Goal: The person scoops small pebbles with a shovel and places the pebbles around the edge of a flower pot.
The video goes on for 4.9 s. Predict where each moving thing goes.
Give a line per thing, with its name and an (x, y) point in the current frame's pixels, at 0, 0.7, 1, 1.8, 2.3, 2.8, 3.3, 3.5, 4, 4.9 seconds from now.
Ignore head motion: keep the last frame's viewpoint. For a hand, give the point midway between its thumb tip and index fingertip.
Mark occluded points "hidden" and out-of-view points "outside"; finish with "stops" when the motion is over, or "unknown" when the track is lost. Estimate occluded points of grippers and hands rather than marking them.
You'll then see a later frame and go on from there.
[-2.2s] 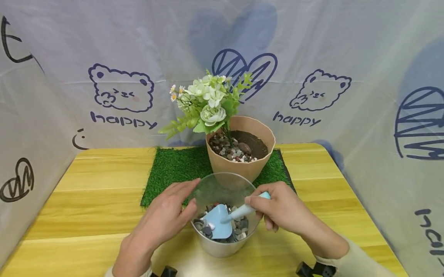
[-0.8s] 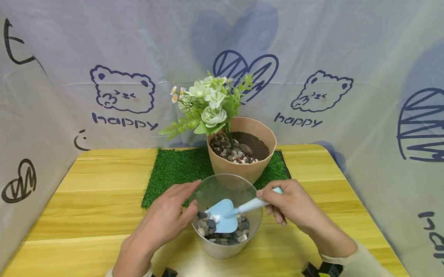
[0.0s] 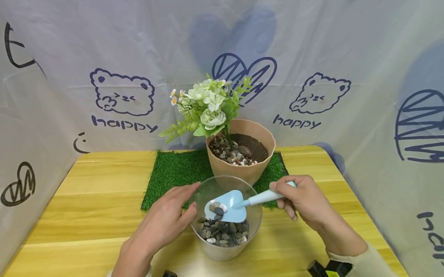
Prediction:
light blue plastic shovel: (243, 204) (271, 133) (264, 130) (265, 132) (247, 184) (221, 205) (217, 207) (217, 206) (216, 208) (223, 212)
scoop of small pebbles: (217, 209) (249, 132) (245, 132) hidden hidden hidden hidden hidden hidden hidden
right hand: (267, 187) (288, 127) (276, 126) (280, 127) (263, 174) (228, 200) (224, 209) (226, 207) (228, 203) (230, 204)

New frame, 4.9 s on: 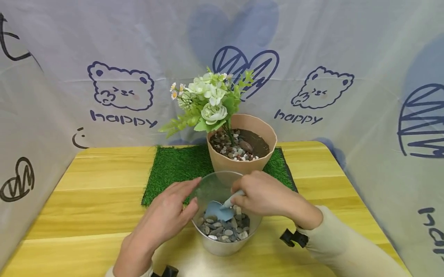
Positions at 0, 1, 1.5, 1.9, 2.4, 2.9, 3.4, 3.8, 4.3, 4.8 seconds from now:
light blue plastic shovel: (224, 208) (230, 216) (230, 215) (229, 209) (234, 206) (235, 207) (247, 195) (271, 154) (269, 125) (268, 125)
scoop of small pebbles: hidden hidden (212, 226) (209, 219) (212, 218) (212, 219) (220, 205) (241, 157) (247, 127) hidden
right hand: (231, 200) (243, 198) (246, 195) (246, 191) (250, 190) (254, 190) (268, 178) (294, 143) (284, 118) (280, 120)

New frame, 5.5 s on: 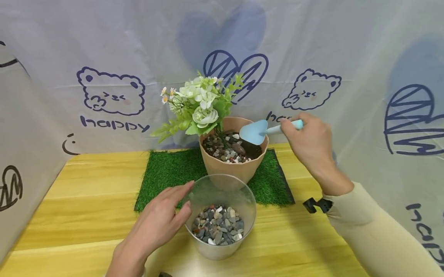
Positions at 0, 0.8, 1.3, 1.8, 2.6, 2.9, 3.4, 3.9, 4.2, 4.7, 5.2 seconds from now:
light blue plastic shovel: (265, 132) (225, 199) (221, 202) (218, 209) (216, 212) (215, 213) (215, 215) (215, 218) (215, 218) (216, 217) (222, 218)
right hand: (281, 127) (233, 194) (230, 200) (228, 202) (225, 204) (223, 206) (222, 203) (224, 205) (224, 206) (228, 205) (238, 198)

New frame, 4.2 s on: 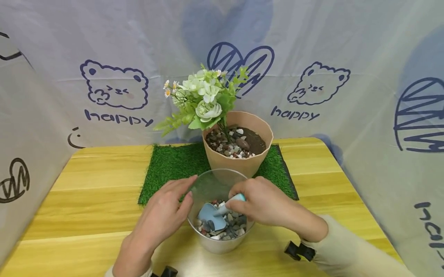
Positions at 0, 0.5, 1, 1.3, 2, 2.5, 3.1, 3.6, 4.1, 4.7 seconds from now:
light blue plastic shovel: (218, 213) (219, 212) (225, 213) (229, 208) (244, 196) (263, 156) (274, 121) (270, 121) (270, 122) (242, 182)
scoop of small pebbles: hidden (207, 227) (207, 226) (207, 222) (217, 207) (232, 158) (250, 121) hidden hidden hidden
right hand: (227, 201) (231, 200) (241, 193) (247, 189) (265, 179) (285, 145) (290, 115) (282, 117) (282, 121) (257, 172)

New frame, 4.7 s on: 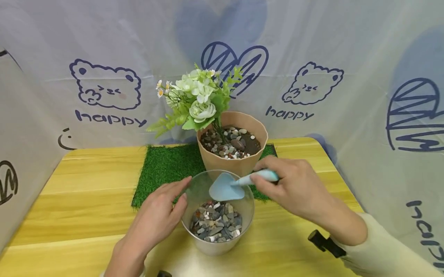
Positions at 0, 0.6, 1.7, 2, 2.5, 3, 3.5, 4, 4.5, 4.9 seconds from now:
light blue plastic shovel: (237, 183) (222, 192) (226, 207) (227, 208) (229, 211) (228, 212) (225, 215) (224, 214) (219, 214) (222, 218)
right hand: (252, 173) (232, 197) (234, 202) (235, 202) (232, 200) (231, 202) (229, 201) (232, 198) stops

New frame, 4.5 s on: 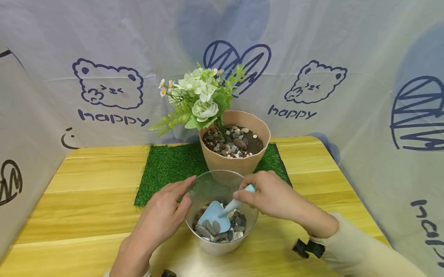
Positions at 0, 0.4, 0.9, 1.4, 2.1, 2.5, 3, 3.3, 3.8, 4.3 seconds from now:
light blue plastic shovel: (222, 213) (225, 217) (225, 218) (228, 211) (228, 207) (238, 196) (263, 152) (274, 127) (270, 120) (270, 121)
scoop of small pebbles: (209, 229) (209, 231) (209, 232) (205, 224) (203, 216) (212, 203) (234, 152) (249, 125) stops
right hand: (235, 196) (236, 198) (238, 198) (247, 190) (251, 186) (261, 178) (287, 140) (293, 118) (286, 114) (285, 114)

